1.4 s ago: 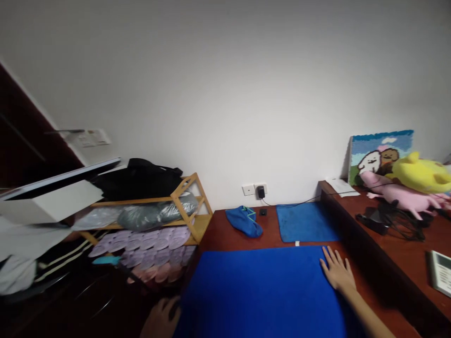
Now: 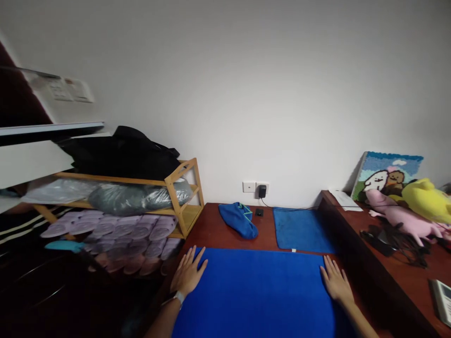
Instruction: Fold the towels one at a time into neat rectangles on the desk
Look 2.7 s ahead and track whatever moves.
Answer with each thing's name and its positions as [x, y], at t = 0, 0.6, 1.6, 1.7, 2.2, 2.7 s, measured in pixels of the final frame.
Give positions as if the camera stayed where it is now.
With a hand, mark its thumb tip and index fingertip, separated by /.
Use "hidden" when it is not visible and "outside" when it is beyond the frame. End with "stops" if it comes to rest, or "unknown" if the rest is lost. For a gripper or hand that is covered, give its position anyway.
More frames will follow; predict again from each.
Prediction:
royal blue towel: [261, 293] [263, 295] [260, 297] [260, 297] [265, 299] [265, 302]
left hand: [204, 261]/[202, 248] [205, 261]/[202, 248] [204, 260]/[202, 247] [204, 260]/[202, 248] [203, 261]/[203, 251] [192, 309]/[198, 286]
right hand: [320, 269]/[324, 258] [319, 267]/[322, 257] [321, 268]/[324, 257] [321, 267]/[324, 257] [233, 301]/[239, 279] [222, 307]/[228, 282]

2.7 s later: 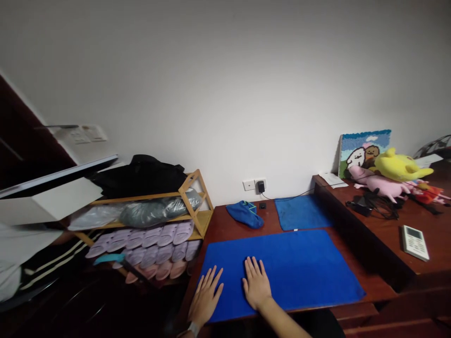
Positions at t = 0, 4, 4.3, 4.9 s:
royal blue towel: [276, 270] [225, 278] [232, 287] [271, 313]
right hand: [242, 277]/[244, 260] [209, 245]/[210, 245] [238, 236]/[239, 233] [314, 241]/[307, 238]

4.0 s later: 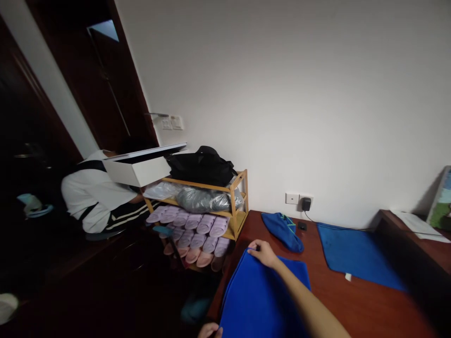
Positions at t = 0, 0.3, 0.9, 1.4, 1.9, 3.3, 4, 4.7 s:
royal blue towel: [262, 297] [285, 323] outside outside [314, 307] [298, 307] [291, 299] [296, 302]
right hand: [249, 251]/[249, 250] [297, 259]/[295, 254] outside/[437, 319] outside/[450, 319] [327, 318]/[324, 300] [326, 287]/[326, 273] [328, 287]/[327, 273] [324, 286]/[328, 272]

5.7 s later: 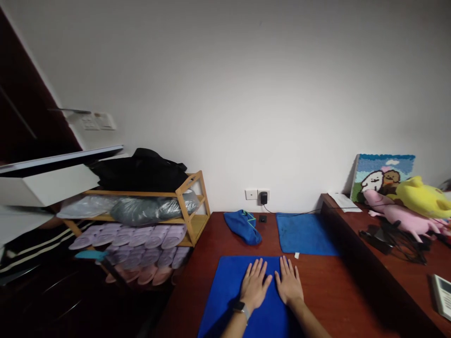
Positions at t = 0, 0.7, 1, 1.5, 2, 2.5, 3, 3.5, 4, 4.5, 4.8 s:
royal blue towel: [248, 296] [252, 296] [252, 300] [249, 300] [251, 303] [250, 302] [250, 299] [251, 304] [249, 305] [247, 301] [250, 301]
left hand: [268, 276]/[266, 260] [235, 267]/[229, 255] [238, 264]/[233, 252] [257, 299]/[254, 279] [229, 298]/[222, 279] [239, 297]/[236, 277] [249, 317]/[245, 292] [223, 319]/[219, 295] [226, 319]/[224, 293] [278, 326]/[278, 299] [224, 308]/[220, 287]
right hand: [276, 272]/[281, 258] [275, 270]/[280, 257] [276, 273]/[282, 260] [276, 288]/[282, 272] [279, 303]/[285, 284] [280, 312]/[284, 291] [280, 313]/[285, 292] [281, 328]/[288, 304] [281, 335]/[285, 310] outside/[284, 315] outside/[286, 315]

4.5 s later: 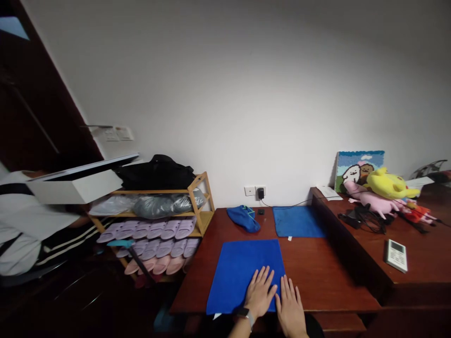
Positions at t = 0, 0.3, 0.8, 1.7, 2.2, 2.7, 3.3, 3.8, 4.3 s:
left hand: [272, 286]/[272, 269] [230, 278]/[226, 265] unknown
right hand: [276, 297]/[278, 282] [277, 298]/[279, 282] [273, 271]/[278, 259] [273, 272]/[277, 260] [271, 261]/[274, 250] [270, 254]/[274, 244] unknown

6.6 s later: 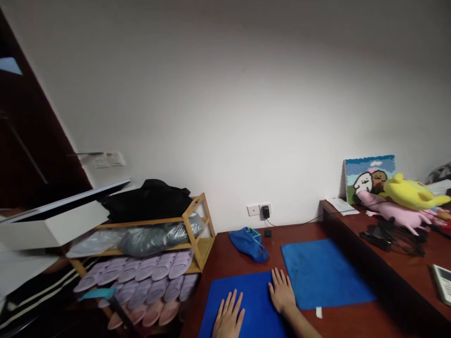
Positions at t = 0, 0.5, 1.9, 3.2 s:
royal blue towel: [245, 310] [250, 315] outside [319, 266]
left hand: [242, 311]/[242, 292] [247, 288]/[244, 274] outside [310, 309]/[308, 312]
right hand: [270, 284]/[272, 270] [272, 286]/[275, 272] outside [371, 291]/[360, 283]

